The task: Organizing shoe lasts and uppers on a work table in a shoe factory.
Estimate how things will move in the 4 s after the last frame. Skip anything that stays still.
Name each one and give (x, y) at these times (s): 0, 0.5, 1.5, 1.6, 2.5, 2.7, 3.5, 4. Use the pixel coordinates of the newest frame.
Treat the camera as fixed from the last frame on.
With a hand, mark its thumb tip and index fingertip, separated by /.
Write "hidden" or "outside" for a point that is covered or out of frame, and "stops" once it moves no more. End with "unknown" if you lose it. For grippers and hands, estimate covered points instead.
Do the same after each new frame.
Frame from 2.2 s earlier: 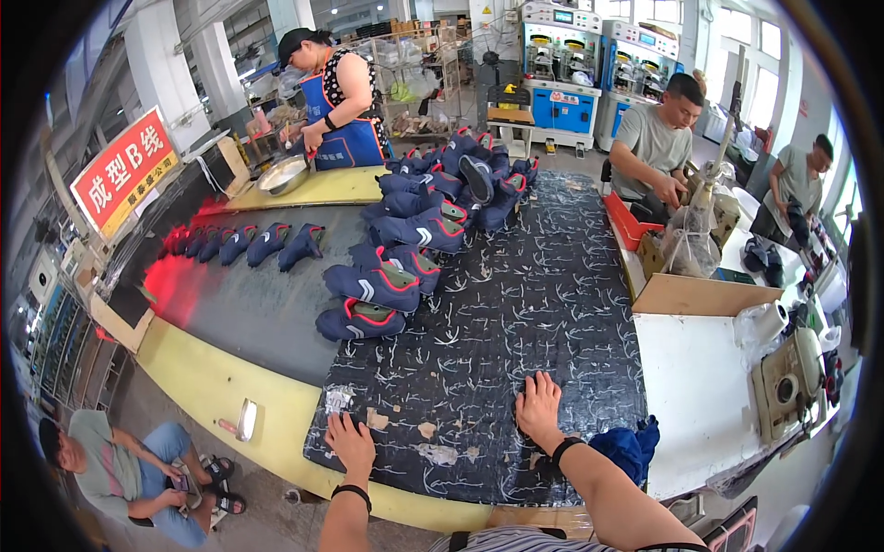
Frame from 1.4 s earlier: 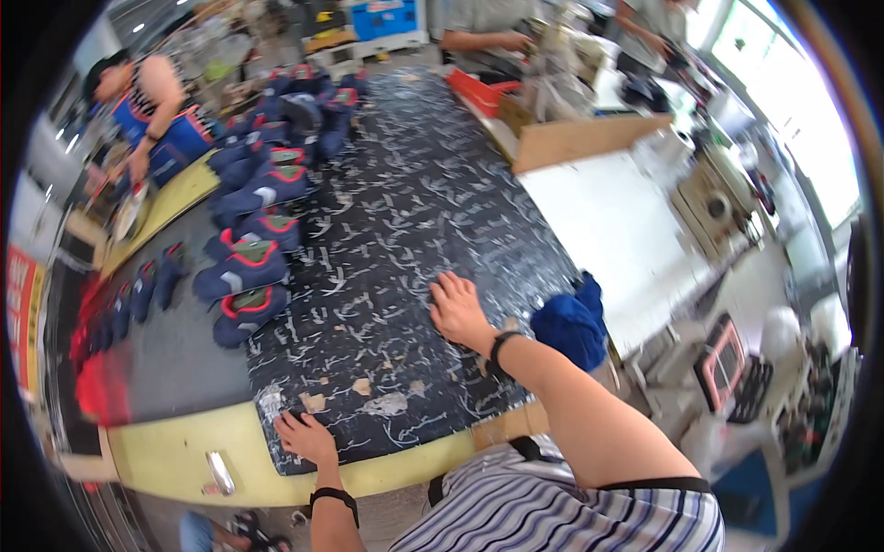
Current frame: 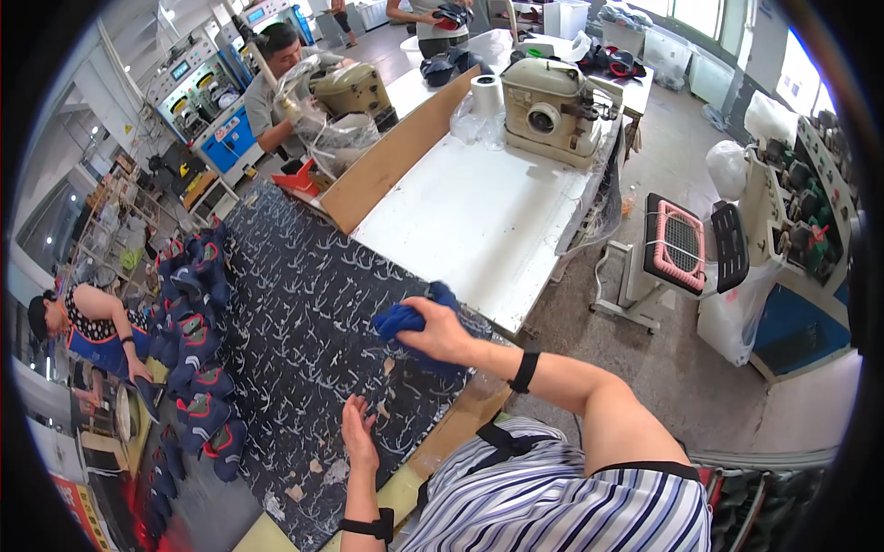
blue cloth: (421, 328) (402, 375) (372, 372) (378, 369) (435, 332) (438, 330) stops
left hand: (347, 407)/(351, 394) (376, 381)/(397, 360) (379, 380)/(392, 360) (392, 372)/(404, 356) (478, 369)/(462, 336) (475, 371)/(459, 338) (333, 515)/(328, 538) (331, 518)/(328, 542)
right hand: (403, 336)/(403, 304) (381, 384)/(371, 363) (390, 382)/(383, 355) (395, 362)/(392, 342) (437, 321)/(431, 304) (436, 320)/(430, 304) (410, 355)/(410, 341) (411, 354)/(410, 341)

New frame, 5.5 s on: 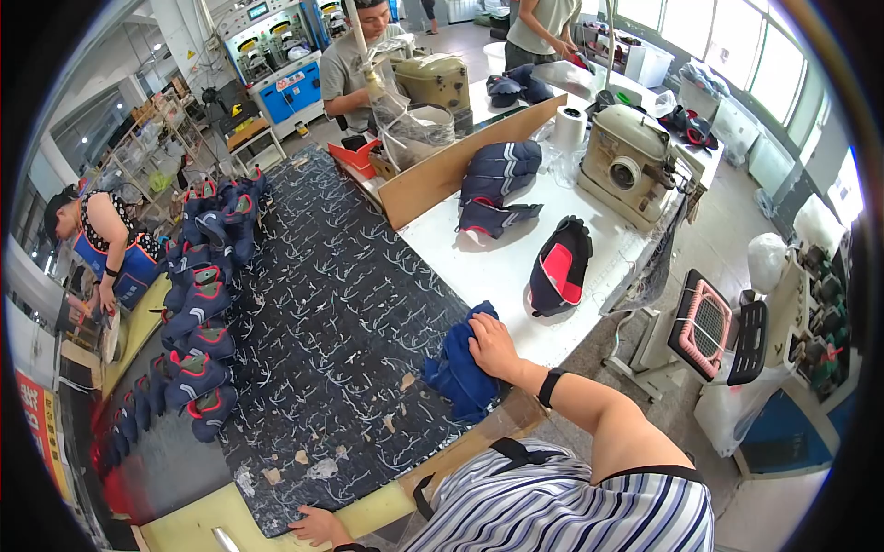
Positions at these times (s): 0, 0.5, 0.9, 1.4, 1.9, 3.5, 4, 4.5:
navy shoe upper with red lining: (559, 268) (561, 263) (559, 270) (541, 276) (540, 269) stops
navy shoe upper with red lining: (495, 218) (495, 218) (495, 218) (495, 218) (496, 218) (534, 238) (531, 248) (531, 248)
right hand: (472, 341)/(472, 321) (548, 278)/(560, 272) (589, 282)/(577, 285) (566, 263)/(562, 264) (491, 222)/(477, 235) (536, 288)/(541, 263) (491, 173)/(497, 140) (471, 201)/(479, 175)

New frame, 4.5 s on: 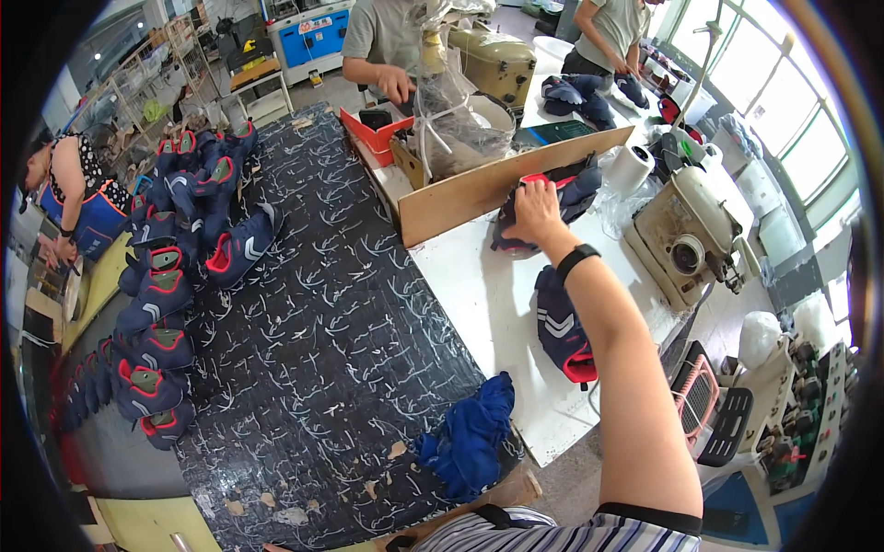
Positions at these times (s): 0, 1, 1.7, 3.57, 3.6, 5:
stack of navy shoe uppers: (546, 207) (563, 221) (470, 276) (477, 268) (478, 268) (474, 259)
right hand: (507, 231)/(525, 200) (513, 248)/(512, 215) (510, 305)/(506, 300) (506, 327)/(524, 307) (508, 324)/(528, 305) (438, 319)/(465, 313)

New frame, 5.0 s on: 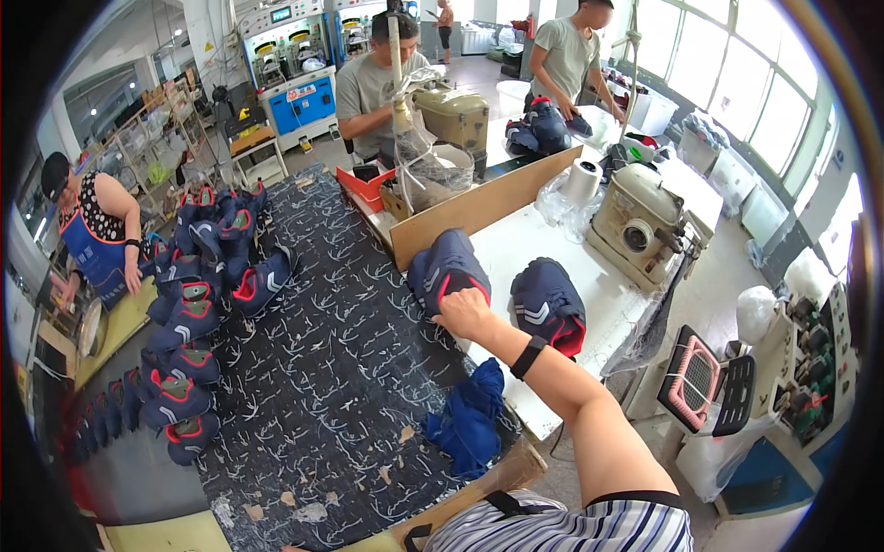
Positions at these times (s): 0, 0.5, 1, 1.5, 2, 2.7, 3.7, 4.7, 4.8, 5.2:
stack of navy shoe uppers: (447, 273) (476, 263) (516, 240) (507, 265) (459, 278) (454, 285) (480, 303) stops
right hand: (424, 323)/(445, 317) (472, 300)/(484, 295) (508, 272)/(525, 271) (517, 304)/(526, 303) (468, 331)/(466, 294) (464, 305)/(476, 292) (495, 346)/(503, 304) (468, 425)/(463, 395) stops

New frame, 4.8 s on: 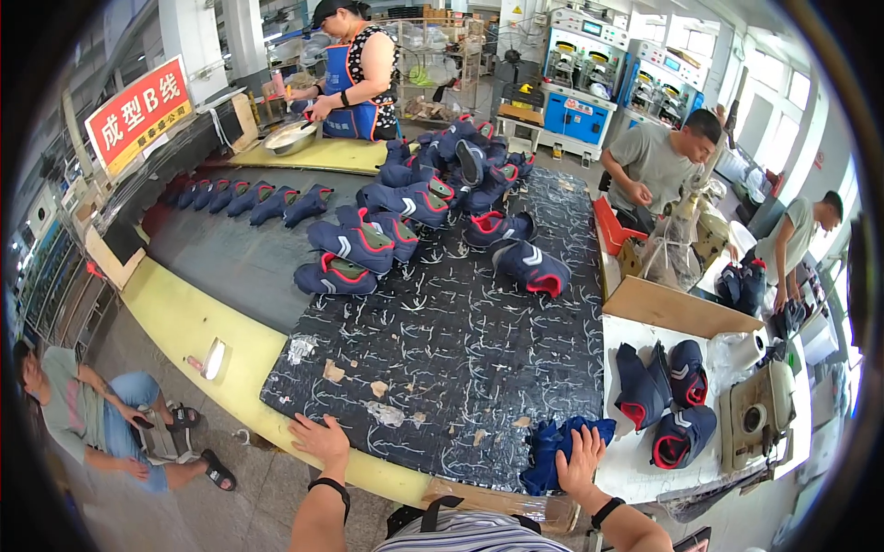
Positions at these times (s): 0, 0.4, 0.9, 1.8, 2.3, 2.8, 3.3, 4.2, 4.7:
navy upper with stitched insole: (499, 228) (499, 228) (499, 228) (566, 235) stops
navy upper with stitched insole: (532, 268) (532, 268) (532, 268) (582, 276) (571, 277) stops
left hand: (325, 418)/(294, 417) (328, 417)/(298, 415) (326, 422)/(296, 420) (324, 431)/(293, 427) (329, 421)/(298, 418) (336, 416)/(303, 416) (341, 418)/(308, 418) (330, 435)/(303, 425) (528, 454)/(527, 429)
right hand: (558, 455)/(575, 432) (555, 458)/(576, 430) (516, 359)/(513, 328) (539, 260)/(547, 254) (497, 400)/(493, 376) (487, 362)/(494, 342) (491, 364)/(500, 346) (480, 362)/(491, 344) (558, 452)/(570, 426)

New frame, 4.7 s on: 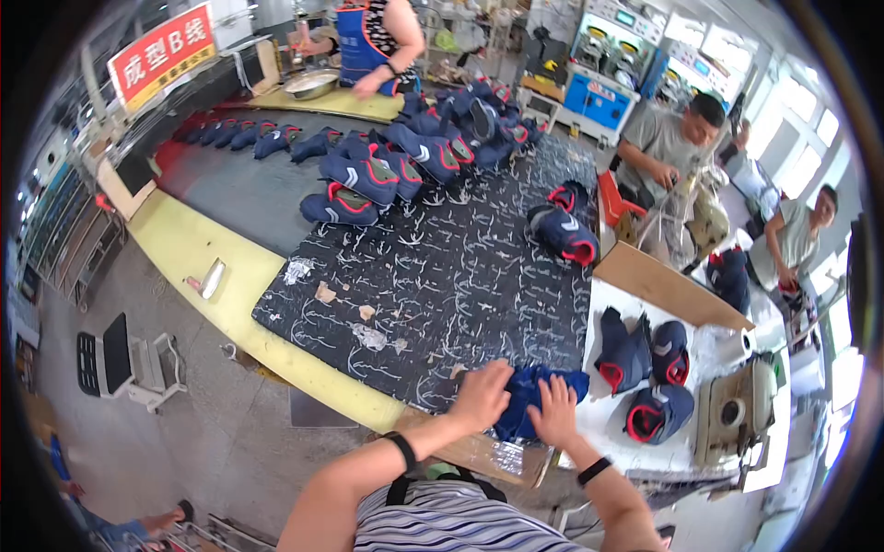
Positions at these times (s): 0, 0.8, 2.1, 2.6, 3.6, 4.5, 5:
green shoe last: hidden hidden hidden hidden outside outside (342, 402)
green shoe last: hidden hidden hidden hidden hidden (255, 459) (429, 353)
left hand: (500, 394)/(501, 368) (499, 440)/(499, 412) outside unknown
right hand: (531, 401)/(545, 374) (549, 381)/(554, 378) unknown

